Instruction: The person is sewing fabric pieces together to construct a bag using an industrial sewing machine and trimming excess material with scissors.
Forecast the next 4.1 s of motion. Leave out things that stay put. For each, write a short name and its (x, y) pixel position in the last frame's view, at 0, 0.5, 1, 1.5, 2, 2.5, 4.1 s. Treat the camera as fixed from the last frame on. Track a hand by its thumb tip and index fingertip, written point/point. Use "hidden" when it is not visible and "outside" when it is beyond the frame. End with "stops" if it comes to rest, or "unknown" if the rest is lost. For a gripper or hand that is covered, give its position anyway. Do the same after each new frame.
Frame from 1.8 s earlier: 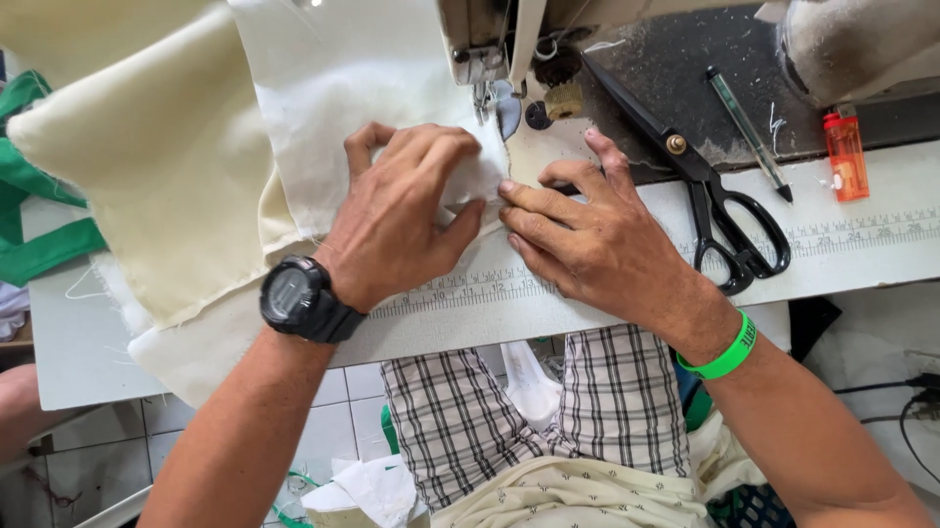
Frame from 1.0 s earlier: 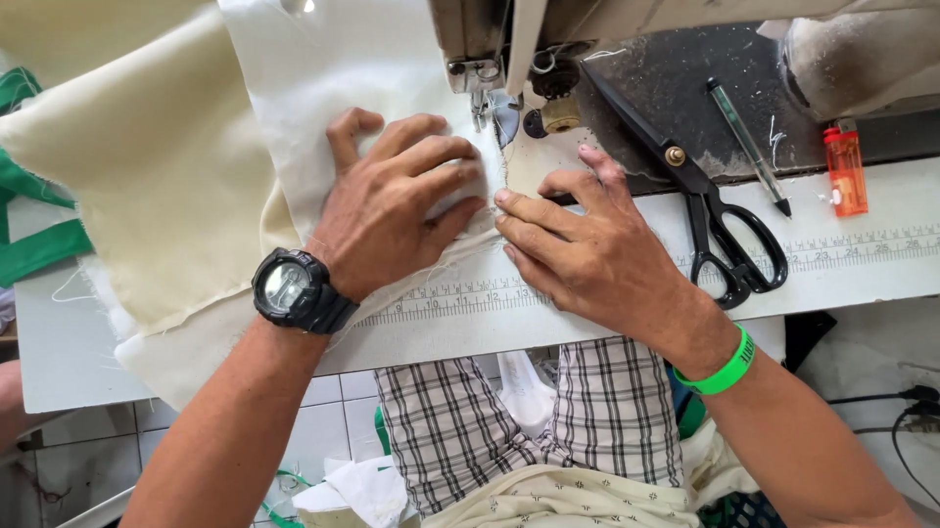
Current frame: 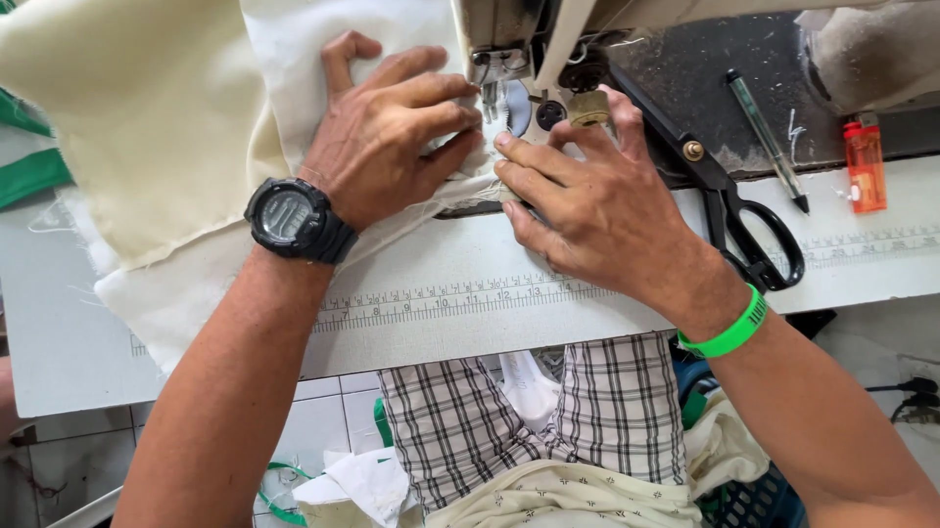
cream and white fabric bag with green handles: (247, 110) (237, 103) (246, 99) (240, 92) (244, 92) (243, 81) (239, 89)
left hand: (482, 133)/(472, 130) (480, 159)/(476, 155) (475, 157)/(489, 143) (477, 163)/(494, 158) (474, 162)/(491, 157) (475, 162)/(495, 155) (477, 145)/(490, 137)
right hand: (509, 203)/(502, 168) (515, 197)/(503, 155) (510, 194)/(500, 150) (509, 193)/(498, 145) (508, 194)/(497, 146) (504, 191)/(501, 148) (762, 137)/(778, 59)

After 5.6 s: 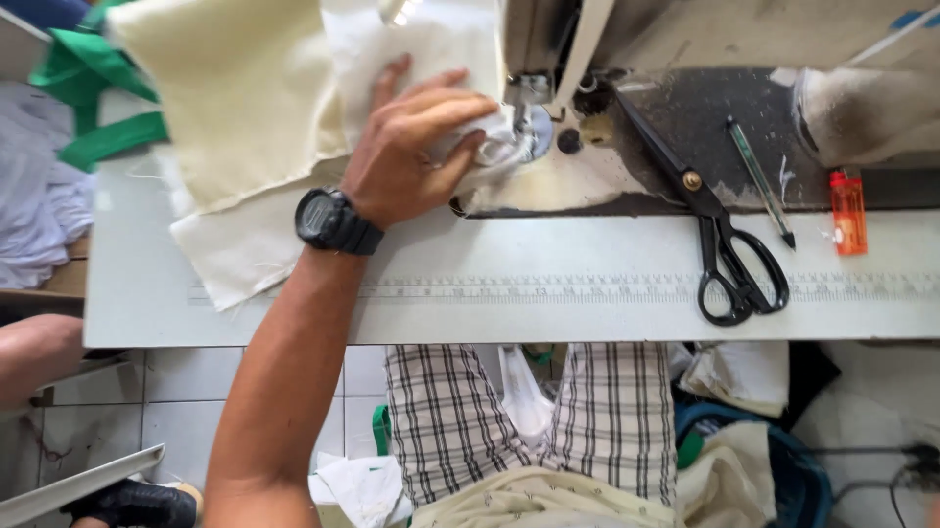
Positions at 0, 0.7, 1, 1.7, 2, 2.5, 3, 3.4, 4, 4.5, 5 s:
cream and white fabric bag with green handles: (305, 91) (316, 105) (314, 110) (324, 123) (325, 130) (320, 129) (328, 126) (319, 123) (317, 125) (323, 136) (319, 122)
large black tailor scissors: (702, 198) (706, 217) (695, 216) (733, 231) (661, 213) (649, 213) (652, 212) (655, 213) (654, 215) (654, 218) (751, 225)
left hand: (484, 145)/(493, 109) (513, 162)/(499, 168) (461, 191)/(462, 180) (472, 194)/(493, 188) (477, 149)/(493, 139) (496, 114)/(485, 116) (507, 167)/(522, 168) (489, 154)/(493, 155) (497, 178)/(499, 169) (500, 187)/(506, 167) (497, 164)/(505, 168)
right hand: (828, 312)/(859, 257) (661, 206)/(689, 156) (668, 175)/(663, 141) (588, 215)/(634, 196) (571, 226)/(533, 168) (573, 219)/(526, 163) (570, 221)/(518, 161) (562, 226)/(518, 163) (563, 226)/(519, 163) (572, 224)/(518, 164) (617, 182)/(646, 189)

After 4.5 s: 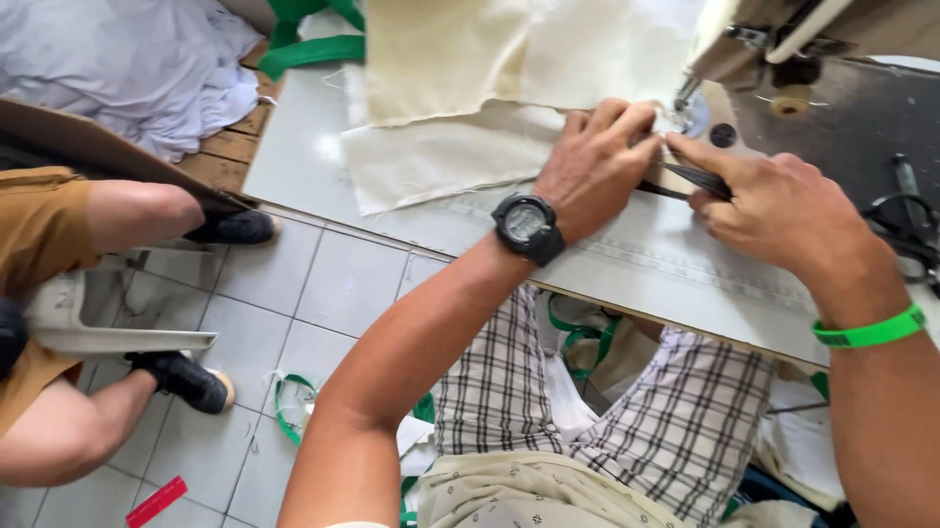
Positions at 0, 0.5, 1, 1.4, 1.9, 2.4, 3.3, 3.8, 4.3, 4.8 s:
cream and white fabric bag with green handles: (499, 62) (509, 42) (513, 39) (509, 40) (511, 42) (511, 44) (510, 54) (507, 58) stops
large black tailor scissors: (801, 213) (920, 234) (801, 194) (787, 187) (802, 187) (799, 177) (881, 199) (853, 186) (855, 184) (845, 185)
left hand: (643, 152)/(655, 135) (650, 127)/(656, 134) (658, 142)/(661, 138) (652, 158)/(677, 134) (650, 156)/(676, 133) (658, 156)/(673, 127) (663, 143)/(665, 136) (663, 140)/(667, 134) (671, 134)/(672, 131) (671, 134)/(672, 131)
right hand: (709, 201)/(670, 133) (781, 161)/(802, 182) (684, 128)/(774, 91) (678, 124)/(777, 88) (699, 121)/(761, 116) (685, 104)/(755, 113) (724, 157)/(765, 141) (709, 151)/(726, 158) (704, 150)/(733, 161) (703, 139)/(719, 118)

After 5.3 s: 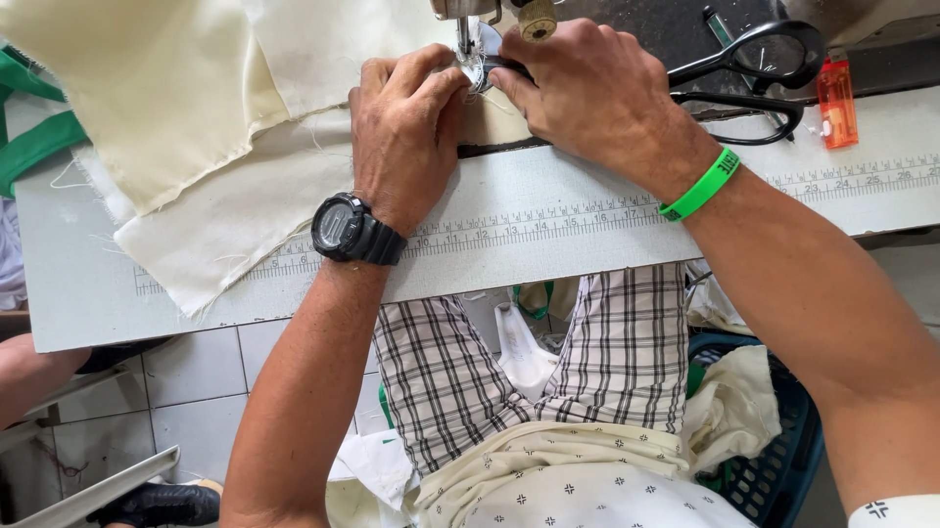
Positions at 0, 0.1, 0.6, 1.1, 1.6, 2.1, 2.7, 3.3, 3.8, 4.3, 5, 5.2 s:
cream and white fabric bag with green handles: (241, 82) (238, 82) (230, 87) (224, 82) (197, 100) (183, 130) (204, 92) (220, 123) (213, 133) (215, 151) (226, 169) (225, 176)
large black tailor scissors: (649, 82) (649, 84) (659, 83) (649, 63) stops
left hand: (464, 85)/(466, 80) (462, 86)/(464, 78) (368, 92)/(366, 59) (347, 87)/(336, 91) (365, 130)/(368, 140) (350, 34)/(360, 59) (384, 81)/outside (387, 79)/(421, 44) (461, 115)/(467, 95) (446, 94)/(442, 115) (447, 118)/(440, 131) (468, 95)/(471, 110)
right hand: (491, 78)/(506, 49) (494, 78)/(505, 50) (613, 56)/outside (496, 111)/(517, 133) (398, 237)/(428, 205) (437, 214)/(461, 192) (459, 222)/(456, 172) (450, 223)/(478, 136) (454, 220)/(486, 141) (464, 220)/(470, 131) (480, 215)/(485, 140) (484, 218)/(492, 146)

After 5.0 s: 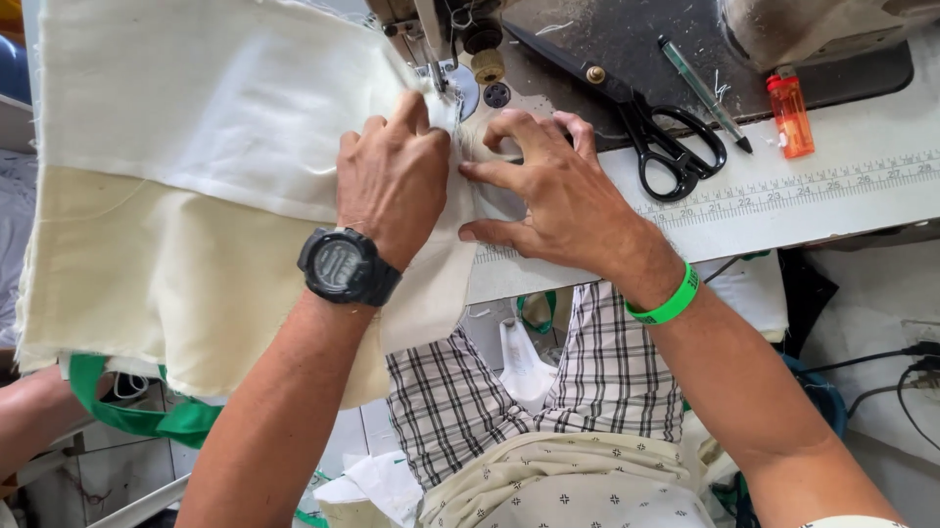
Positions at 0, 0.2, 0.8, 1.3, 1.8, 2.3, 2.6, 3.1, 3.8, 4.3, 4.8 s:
cream and white fabric bag with green handles: (232, 208) (231, 215) (245, 216) (236, 228) (227, 233) (229, 219) (231, 210) (238, 216) (236, 230) stops
left hand: (431, 151)/(426, 162) (447, 131)/(451, 143) (465, 138)/(468, 142) (462, 172)/(467, 157) (441, 182)/(438, 161) (414, 128)/(414, 127) (393, 117)/(415, 103) (422, 137)/(426, 142) (438, 139)/(448, 146) (430, 145)/(451, 137) (412, 114)/(419, 113)
right hand: (461, 238)/(465, 170) (467, 241)/(472, 174) (473, 238)/(481, 177) (479, 235)/(473, 178) (463, 245)/(470, 184) (460, 248)/(479, 187) stops

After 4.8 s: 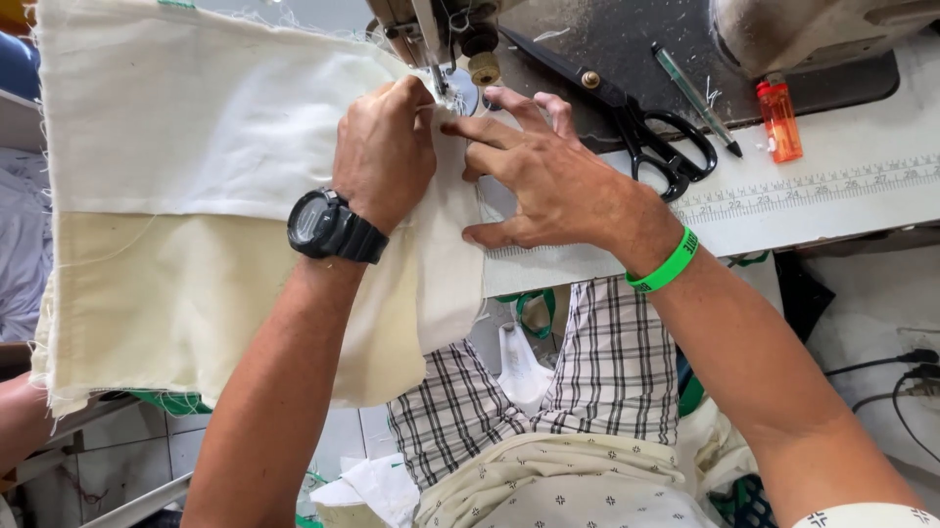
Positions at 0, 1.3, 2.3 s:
cream and white fabric bag with green handles: (244, 220) (254, 226) (239, 243)
left hand: (416, 115)/(423, 113) (463, 140)/(464, 165) (472, 163)/(460, 130)

